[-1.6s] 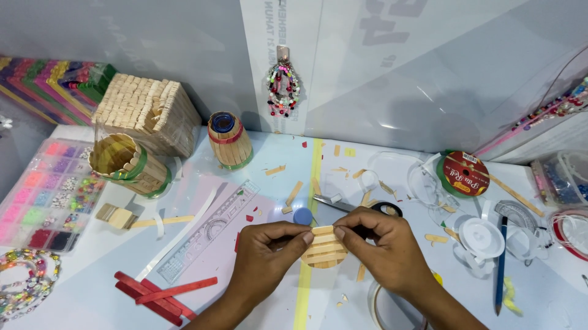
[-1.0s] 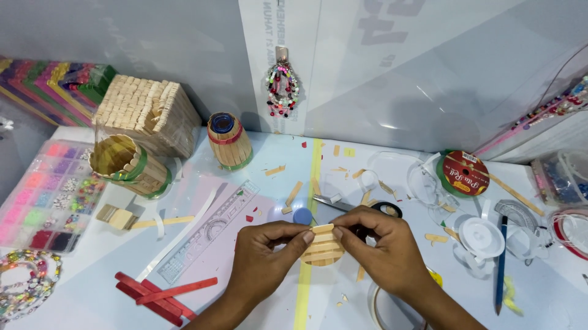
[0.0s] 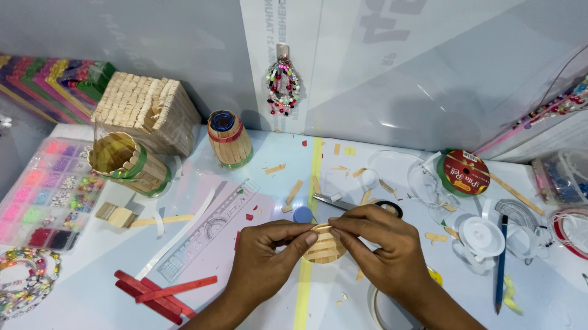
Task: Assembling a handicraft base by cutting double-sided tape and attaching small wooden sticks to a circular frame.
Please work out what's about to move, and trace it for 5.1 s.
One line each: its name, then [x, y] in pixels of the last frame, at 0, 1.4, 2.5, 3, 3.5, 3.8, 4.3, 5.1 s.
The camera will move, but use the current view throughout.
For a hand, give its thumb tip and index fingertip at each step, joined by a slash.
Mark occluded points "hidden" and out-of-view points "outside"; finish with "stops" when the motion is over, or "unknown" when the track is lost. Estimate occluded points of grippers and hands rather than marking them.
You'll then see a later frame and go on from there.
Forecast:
round wooden stick disc: [323, 246] [326, 245] [321, 258] [322, 257] [319, 255] [317, 254] [318, 256] [316, 251]
left hand: [314, 236]/[319, 225] [316, 237]/[322, 228] [318, 239]/[321, 242] [318, 239]/[321, 242] [318, 240]/[319, 243] [313, 238]/[314, 241] [315, 239]/[316, 238] [319, 236]/[320, 232]
right hand: [335, 232]/[331, 220] [333, 232]/[329, 220] [330, 235]/[324, 239] [328, 238]/[323, 241] [328, 237]/[324, 242] [336, 230]/[321, 224] [329, 234]/[327, 240] [327, 239]/[322, 245]

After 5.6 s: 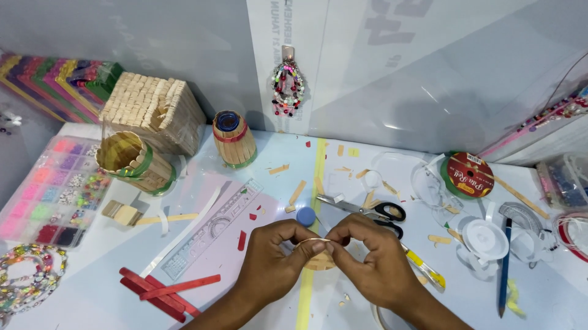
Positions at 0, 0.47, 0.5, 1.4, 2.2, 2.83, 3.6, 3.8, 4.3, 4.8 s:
round wooden stick disc: [318, 255] [321, 241] [321, 241] [287, 231] [285, 229] [287, 230] [298, 240] stops
black-handled scissors: [363, 212] [363, 212] [363, 212] [363, 212] [366, 206] [362, 245] [325, 253] [324, 252] stops
left hand: [323, 241]/[321, 246] [320, 245]/[318, 222] [312, 237]/[316, 216] [307, 230]/[302, 225] [303, 223]/[295, 219] [302, 226]/[290, 189] [311, 241]/[301, 206] stops
right hand: [326, 244]/[328, 250] [342, 236]/[331, 234] [344, 237]/[332, 236] [412, 243]/[402, 227] [396, 225]/[393, 205] [367, 295]/[364, 249] [328, 304]/[327, 247] [327, 299]/[328, 245] [326, 292]/[329, 245] [330, 284]/[331, 243]

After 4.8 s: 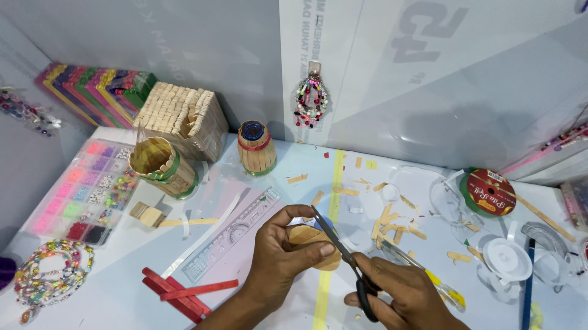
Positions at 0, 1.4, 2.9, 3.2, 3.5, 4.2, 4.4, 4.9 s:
black-handled scissors: [349, 258] [351, 267] stops
left hand: [331, 250]/[317, 215] [340, 253]/[319, 235] [331, 244]/[329, 245] [333, 245]/[327, 237] stops
right hand: [348, 296]/[351, 254] [353, 308]/[338, 269] [354, 303]/[340, 274] [355, 305]/[338, 276] [351, 303]/[337, 276] [345, 302]/[338, 272] [361, 299]/[339, 276] [356, 303]/[338, 276]

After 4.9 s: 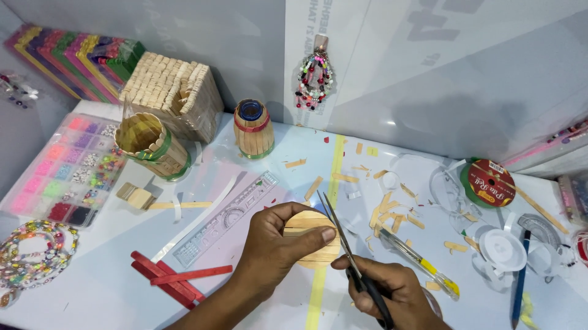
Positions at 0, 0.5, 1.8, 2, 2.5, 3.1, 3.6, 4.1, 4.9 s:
round wooden stick disc: [311, 238] [308, 239] [307, 240] [308, 241] [296, 236] [290, 213] [293, 206] [324, 234] [334, 251]
black-handled scissors: [350, 257] [349, 255] [348, 260] [350, 260] [365, 246] [353, 236] [331, 267] [331, 262] [331, 262]
left hand: [332, 231]/[325, 222] [331, 232]/[321, 225] [330, 237]/[320, 229] [331, 238]/[322, 227] [315, 223]/[311, 220] [302, 198]/[294, 197] [295, 196]/[293, 189] [328, 224]/[324, 220] [338, 231]/[337, 229]
right hand: [353, 292]/[335, 264] [353, 294]/[335, 267] [351, 297]/[338, 272] [355, 297]/[338, 269] [364, 269]/[346, 249] [348, 272]/[348, 238] [356, 281]/[337, 261] [352, 251]/[352, 249] [340, 234]/[334, 237]

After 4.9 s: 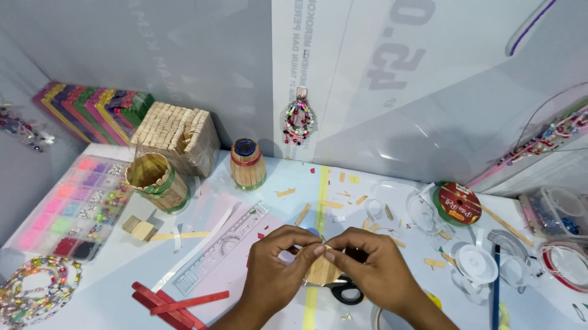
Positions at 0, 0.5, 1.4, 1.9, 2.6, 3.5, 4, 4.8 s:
round wooden stick disc: [322, 266] [318, 258] [276, 218] [275, 219] [278, 220] [315, 242] [315, 244] [310, 245]
left hand: [323, 247]/[323, 245] [316, 246]/[316, 243] [272, 209]/[278, 218] [270, 211]/[275, 215] [274, 211]/[280, 215] [313, 235]/[319, 231] [313, 236]/[319, 232] [308, 234]/[315, 235]
right hand: [326, 251]/[321, 255] [320, 251]/[315, 250] [378, 200]/[367, 188] [377, 218]/[373, 217] [386, 264]/[378, 256] [330, 227]/[330, 225] [322, 226]/[322, 226] [320, 229]/[315, 222]

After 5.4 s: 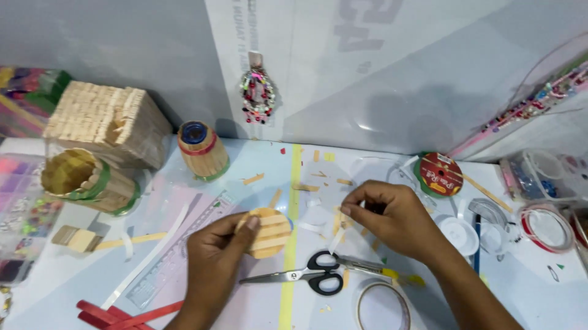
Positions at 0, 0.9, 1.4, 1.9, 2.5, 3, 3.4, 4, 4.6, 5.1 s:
round wooden stick disc: [265, 233] [249, 228] [266, 237] [300, 258] [293, 255] [288, 253] [289, 253] [287, 253] [286, 253] [282, 252]
small wooden stick piece: hidden hidden hidden [303, 236] [294, 234] [290, 232] stops
left hand: [255, 222]/[261, 217] [241, 217]/[247, 212] [260, 227]/[266, 221] [300, 248]/[306, 242] [294, 242]/[302, 235] [287, 238]/[293, 236] [290, 239]/[296, 234] [286, 239]/[293, 234] [288, 240]/[294, 233] [284, 239]/[283, 220]
right hand: [344, 209]/[346, 213] [364, 269]/[365, 267] [361, 266]/[361, 267] [311, 235]/[307, 234] [300, 229]/[291, 229] [302, 233]/[297, 226] [299, 231]/[294, 231] [299, 240]/[296, 233] stops

